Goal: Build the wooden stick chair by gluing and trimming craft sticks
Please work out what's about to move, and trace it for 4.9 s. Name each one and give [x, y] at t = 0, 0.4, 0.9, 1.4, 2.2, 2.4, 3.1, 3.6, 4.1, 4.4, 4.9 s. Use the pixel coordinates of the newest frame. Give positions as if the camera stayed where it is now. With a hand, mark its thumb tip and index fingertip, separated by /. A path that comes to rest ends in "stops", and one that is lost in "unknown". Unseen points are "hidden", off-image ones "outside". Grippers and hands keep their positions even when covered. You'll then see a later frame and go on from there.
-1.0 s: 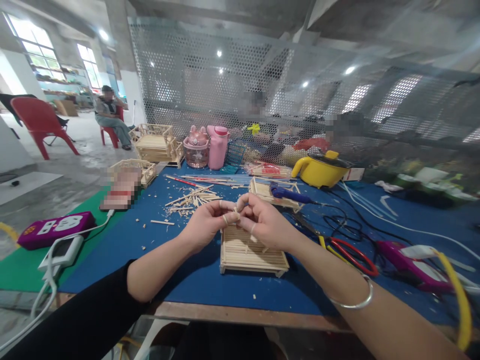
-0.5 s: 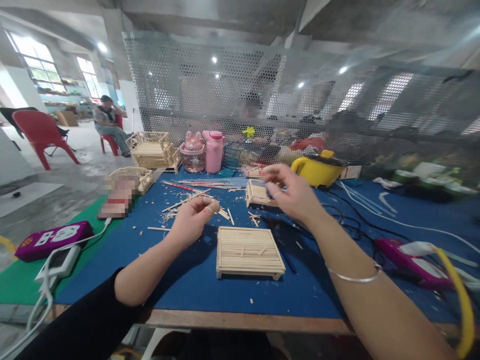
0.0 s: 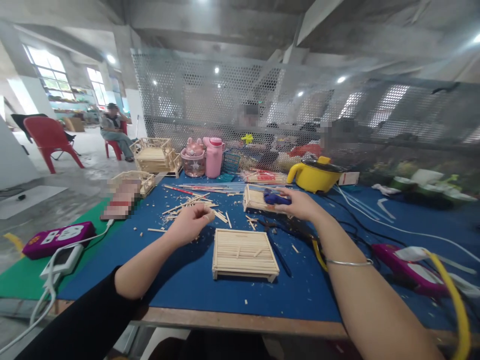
blue hot glue gun: [277, 198] [278, 195] [246, 210] [245, 212] [247, 212] [258, 205] [270, 195] [276, 199] stops
short wooden stick: [213, 208] [212, 209] [212, 211] [214, 211] [217, 214] [217, 214] [217, 211] [220, 217] [219, 227] stops
left hand: [215, 214]/[210, 220] [224, 219]/[216, 225] [217, 212]/[210, 217] [215, 212]/[212, 214] [218, 213]/[214, 216] [218, 214]/[214, 217] [220, 213]/[213, 189] [219, 217]/[213, 189] [218, 240]/[225, 236] stops
right hand: [272, 206]/[272, 190] [273, 201]/[272, 192] [251, 216]/[249, 219] [251, 216]/[245, 216] [251, 218]/[243, 215] [263, 209]/[257, 210] [261, 195]/[259, 180] [223, 215]/[221, 216] [222, 220]/[220, 221] [222, 222]/[219, 223] [222, 223]/[219, 225]

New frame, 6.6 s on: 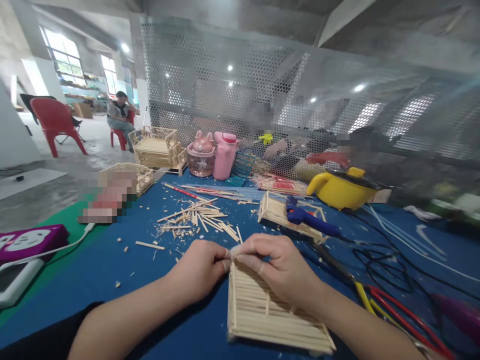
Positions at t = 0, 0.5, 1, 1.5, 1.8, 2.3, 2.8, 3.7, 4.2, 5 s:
left hand: [230, 262]/[224, 278] [232, 260]/[233, 275] [231, 261]/[236, 274] [232, 260]/[234, 275] [230, 261]/[229, 277] stops
right hand: [237, 256]/[230, 259] [238, 248]/[230, 253] [255, 236]/[240, 227] [243, 246]/[227, 241] [239, 251]/[227, 249] [237, 250]/[229, 253] stops

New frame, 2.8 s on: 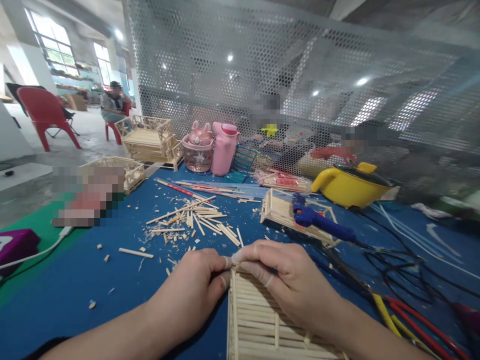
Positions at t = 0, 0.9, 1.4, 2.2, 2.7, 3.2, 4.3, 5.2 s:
left hand: [232, 271]/[229, 291] [230, 271]/[225, 293] [230, 272]/[226, 294] [230, 272]/[226, 293] [230, 272]/[225, 293] [231, 273]/[233, 290] [248, 256]/[243, 233] [244, 257]/[245, 235]
right hand: [240, 265]/[231, 269] [238, 264]/[231, 270] [238, 263]/[231, 271] [237, 261]/[231, 266] [238, 263]/[231, 268] [248, 267]/[226, 259] [275, 278]/[259, 271] [278, 280]/[264, 282]

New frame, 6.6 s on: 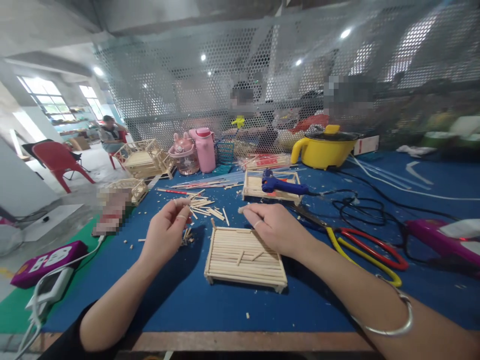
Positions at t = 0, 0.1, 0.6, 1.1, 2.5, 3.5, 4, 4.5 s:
left hand: [192, 206]/[191, 202] [194, 208]/[192, 204] [206, 220]/[208, 214] [205, 232]/[219, 222] [198, 234]/[215, 222] stops
right hand: [246, 212]/[242, 222] [249, 209]/[248, 222] [248, 212]/[251, 226] [248, 214]/[248, 226] [249, 211]/[242, 215] [250, 212]/[243, 216] stops

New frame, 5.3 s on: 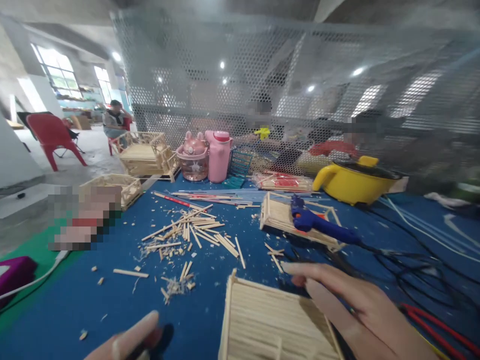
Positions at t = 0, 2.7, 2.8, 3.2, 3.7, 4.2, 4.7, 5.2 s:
wooden stick chair seat: [277, 325] [277, 325] [277, 325] [277, 325] [269, 352] outside [243, 337] [246, 344]
short wooden stick: [234, 274] [234, 274] [234, 274] [234, 274] [256, 263] [261, 269] [274, 268] [274, 267]
right hand: [306, 280]/[285, 268] [261, 337]/[252, 242] [289, 338]/[284, 228] [278, 279]/[268, 279] [296, 306]/[267, 256] [297, 336]/[269, 251] [286, 339]/[265, 256] [285, 276]/[273, 239]

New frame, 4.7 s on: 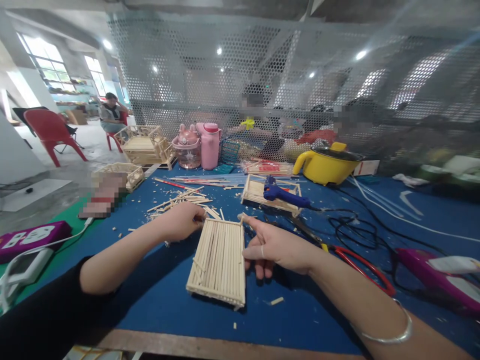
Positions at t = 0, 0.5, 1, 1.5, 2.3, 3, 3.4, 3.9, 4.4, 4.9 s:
wooden stick chair seat: [220, 260] [220, 258] [220, 258] [220, 258] [220, 258] [220, 258] [220, 258] [220, 258] [221, 257] [216, 246]
left hand: [201, 224]/[204, 231] [176, 249]/[180, 234] [184, 266]/[186, 277] [165, 263]/[168, 271] [222, 220]/[226, 217] [214, 229]/[221, 228] [210, 226]/[218, 224] [209, 221]/[215, 218] [199, 291]/[209, 273] [192, 260]/[196, 254]
right hand: [244, 254]/[241, 217] [250, 224]/[247, 204] [250, 224]/[246, 205] [253, 223]/[245, 207] [263, 238]/[251, 241] [256, 255]/[239, 258] [239, 258]/[240, 257] [241, 240]/[240, 245] [295, 182]/[297, 180] [260, 210]/[256, 207]

